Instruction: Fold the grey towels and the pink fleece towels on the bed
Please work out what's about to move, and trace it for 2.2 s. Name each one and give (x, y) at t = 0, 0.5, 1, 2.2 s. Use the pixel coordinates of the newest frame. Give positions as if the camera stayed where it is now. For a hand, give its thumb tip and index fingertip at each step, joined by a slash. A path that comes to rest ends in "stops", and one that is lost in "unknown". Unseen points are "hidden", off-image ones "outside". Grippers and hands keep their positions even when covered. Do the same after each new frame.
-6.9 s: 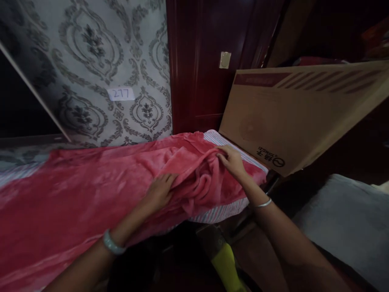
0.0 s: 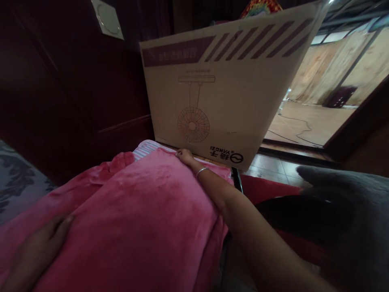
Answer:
pink fleece towel: (131, 239) (138, 240) (135, 236) (132, 260)
right hand: (173, 155)/(176, 154) (161, 153)/(162, 150) (162, 141)/(163, 140) (177, 153)/(182, 155)

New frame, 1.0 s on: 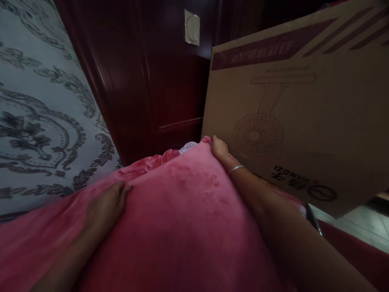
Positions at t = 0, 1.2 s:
pink fleece towel: (173, 235) (168, 259)
left hand: (127, 189)/(128, 194) (141, 185)/(138, 188)
right hand: (210, 143)/(210, 142) (224, 160)/(228, 163)

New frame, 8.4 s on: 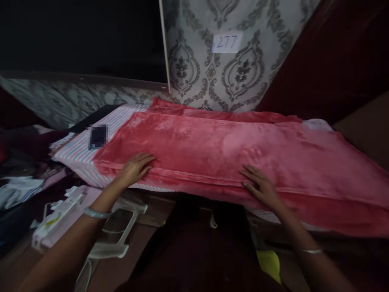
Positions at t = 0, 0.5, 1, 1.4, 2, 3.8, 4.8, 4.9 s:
pink fleece towel: (237, 156) (237, 153) (235, 159) (235, 154) (234, 156) (219, 149) (221, 142) (222, 143)
left hand: (151, 166)/(155, 158) (141, 165)/(152, 158) (140, 172)/(151, 164) (154, 174)/(164, 161) (188, 184)/(198, 175) (190, 163)/(195, 147) unknown
right hand: (244, 183)/(239, 173) (254, 178)/(244, 171) (259, 186)/(249, 176) (246, 185)/(240, 173) (230, 186)/(219, 179) (305, 177)/(307, 166) (376, 183)/(387, 178) (377, 183)/outside

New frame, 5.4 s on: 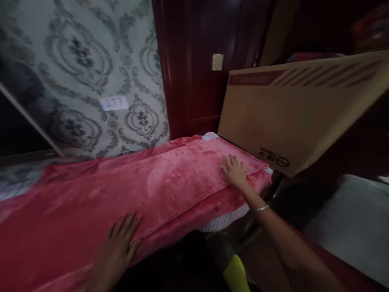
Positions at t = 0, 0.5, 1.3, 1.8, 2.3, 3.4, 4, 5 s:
pink fleece towel: (149, 193) (157, 192) (141, 203) (156, 195) (158, 196) (174, 183) (178, 182) (170, 192)
left hand: (136, 237)/(139, 218) (142, 241)/(143, 220) outside unknown
right hand: (221, 167)/(223, 158) (190, 193)/(186, 186) (172, 223)/(163, 212) (167, 222)/(160, 211) (163, 223)/(156, 211) (144, 169)/(142, 158) unknown

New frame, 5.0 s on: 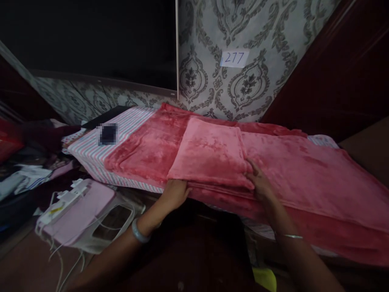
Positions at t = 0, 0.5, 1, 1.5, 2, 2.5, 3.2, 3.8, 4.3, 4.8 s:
pink fleece towel: (252, 166) (254, 163) (257, 163) (259, 162) (254, 163) (247, 164) (240, 158) (232, 152) (235, 158) (235, 157)
left hand: (189, 185)/(188, 180) (187, 186)/(187, 181) (186, 188)/(188, 180) (178, 157)/(178, 155) (193, 132)/(191, 128) (186, 134)/(185, 127) (174, 180)/(182, 164) (168, 182)/(178, 170) (175, 178)/(181, 164) (176, 175)/(183, 168)
right hand: (244, 169)/(247, 155) (240, 171)/(245, 157) (239, 173)/(245, 159) (240, 169)/(246, 154) (240, 145)/(244, 137) (234, 138)/(237, 128) (193, 124)/(195, 125) (186, 119)/(190, 120) (188, 123)/(191, 125) unknown

